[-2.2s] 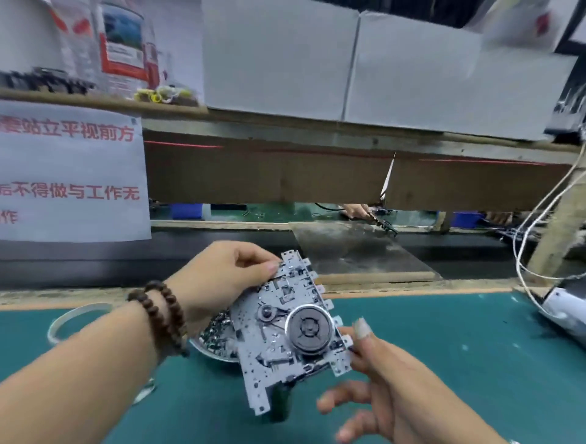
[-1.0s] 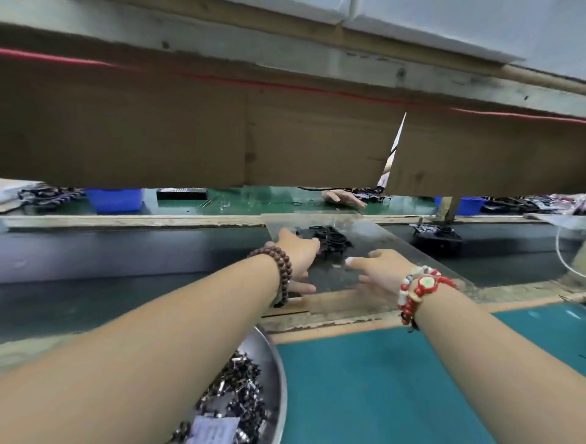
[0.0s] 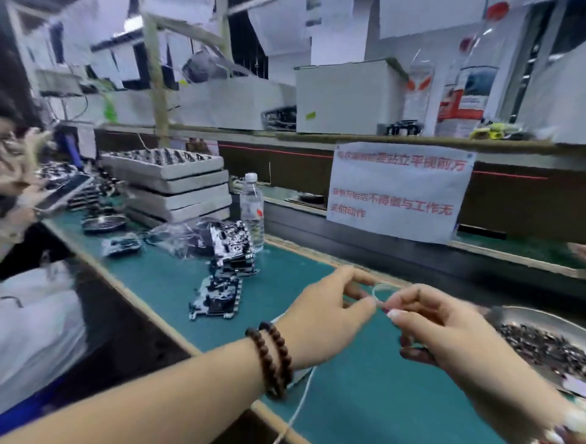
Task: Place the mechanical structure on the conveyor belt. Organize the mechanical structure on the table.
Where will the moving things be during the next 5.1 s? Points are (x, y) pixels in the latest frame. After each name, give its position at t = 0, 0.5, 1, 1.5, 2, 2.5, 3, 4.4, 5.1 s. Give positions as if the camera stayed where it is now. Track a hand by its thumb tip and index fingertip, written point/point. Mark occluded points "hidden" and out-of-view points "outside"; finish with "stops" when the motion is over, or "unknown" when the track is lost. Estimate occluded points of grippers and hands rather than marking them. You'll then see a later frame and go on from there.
metal cassette mechanism with black flywheel: (217, 298) (217, 298) (229, 270) (292, 278) (416, 290) (398, 385) (373, 387) stops
left hand: (375, 295)/(384, 280) (240, 286)/(218, 261) (244, 286)/(224, 268) (315, 268)/(323, 276) (386, 240)/(378, 257) (244, 254)/(235, 238) (259, 245)/(231, 219) (212, 222)/(207, 216) (230, 230)/(234, 222)
right hand: (383, 315)/(383, 318) (278, 293)/(268, 299) (257, 290)/(244, 283) (300, 287)/(309, 267) (415, 308)/(420, 310) (450, 387)/(449, 394) (342, 287)/(348, 279) (326, 292)/(320, 278) (331, 299)/(321, 286)

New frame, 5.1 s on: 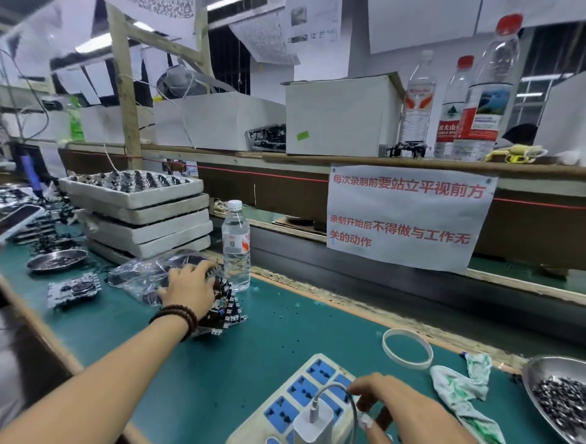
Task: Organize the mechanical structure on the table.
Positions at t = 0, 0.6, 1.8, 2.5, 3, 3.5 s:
metal cassette mechanism with black flywheel: (212, 291) (253, 242) outside outside stops
metal cassette mechanism with black flywheel: (224, 311) (224, 311) (224, 311) (224, 311) (211, 307) (219, 305)
left hand: (210, 272)/(214, 261) (251, 243)/(260, 230) outside (261, 285)/(245, 261) (234, 330)/(184, 294) (231, 313)/(193, 279)
right hand: (352, 389)/(337, 369) (375, 390)/(365, 354) outside outside/(513, 418) (372, 418)/(366, 370) (324, 397)/(311, 344)

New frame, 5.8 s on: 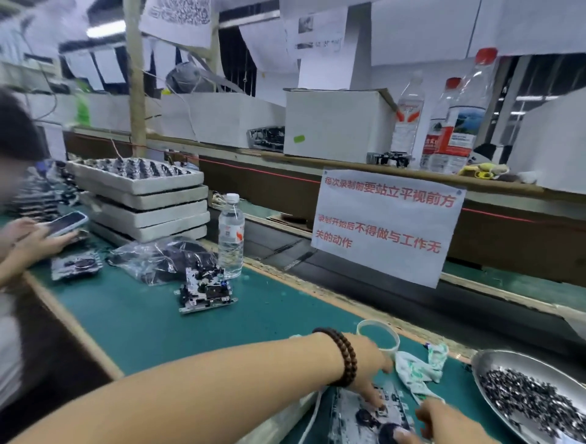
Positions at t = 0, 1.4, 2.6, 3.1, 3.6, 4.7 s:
metal cassette mechanism with black flywheel: (371, 417) hidden hidden (361, 430) stops
metal cassette mechanism with black flywheel: (207, 285) (215, 289) (212, 266) (293, 240) (475, 412) hidden
left hand: (383, 396)/(388, 360) (214, 298)/(211, 277) (191, 266)/(210, 250) (272, 224)/(279, 219) (455, 351)/(466, 361) (205, 318)/(187, 280)
right hand: (382, 432)/(383, 391) (274, 343)/(253, 312) (271, 303)/(254, 274) (332, 303)/(319, 261) (498, 363)/(497, 317) (250, 294)/(252, 255)

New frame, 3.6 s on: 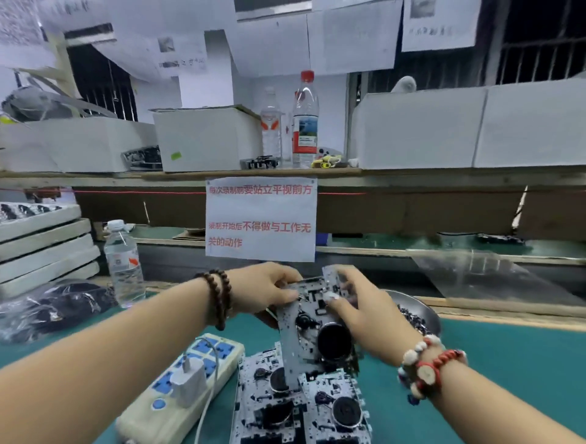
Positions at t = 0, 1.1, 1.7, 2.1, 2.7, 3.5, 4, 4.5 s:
metal cassette mechanism with black flywheel: (316, 330) hidden hidden hidden (337, 375) stops
metal cassette mechanism with black flywheel: hidden (108, 337) (120, 336) (148, 296) (282, 307) (316, 382) (283, 362) (273, 368)
left hand: (299, 294)/(306, 298) (105, 351)/(76, 321) (127, 347)/(102, 319) (147, 304)/(150, 289) (286, 258)/(274, 265) (307, 343)/(303, 340) (269, 338)/(261, 346) (249, 348)/(230, 358)
right hand: (321, 292)/(319, 262) (139, 307)/(136, 271) (141, 320)/(135, 289) (152, 325)/(156, 267) (284, 297)/(309, 309) (302, 351)/(320, 347) (270, 320)/(276, 310) (245, 348)/(242, 335)

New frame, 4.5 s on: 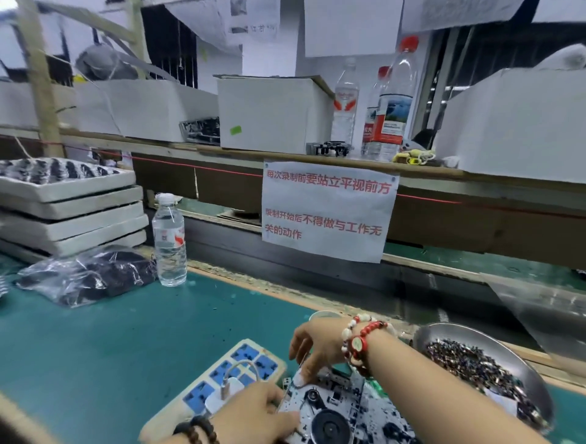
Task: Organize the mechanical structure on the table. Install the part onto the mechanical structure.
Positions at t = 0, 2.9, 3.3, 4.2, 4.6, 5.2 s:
metal cassette mechanism with black flywheel: (325, 414) hidden outside stops
right hand: (293, 377)/(287, 355) (473, 400)/(458, 394) (477, 391)/(477, 393) outside outside outside

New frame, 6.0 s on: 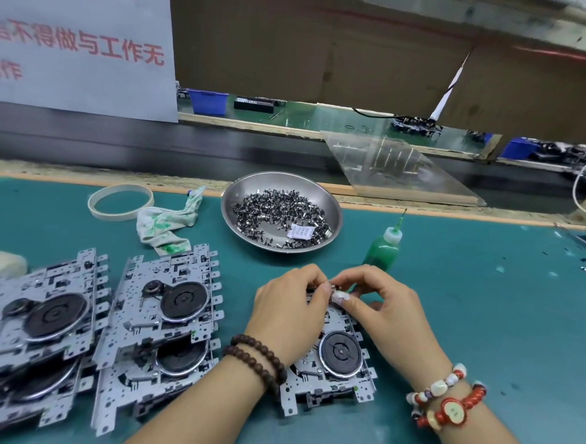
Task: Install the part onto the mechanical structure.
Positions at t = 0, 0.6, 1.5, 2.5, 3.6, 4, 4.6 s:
small metal part: (331, 287) (334, 286) (334, 298) stops
right hand: (330, 295)/(329, 290) (331, 293)/(331, 287) (335, 300)/(334, 303) stops

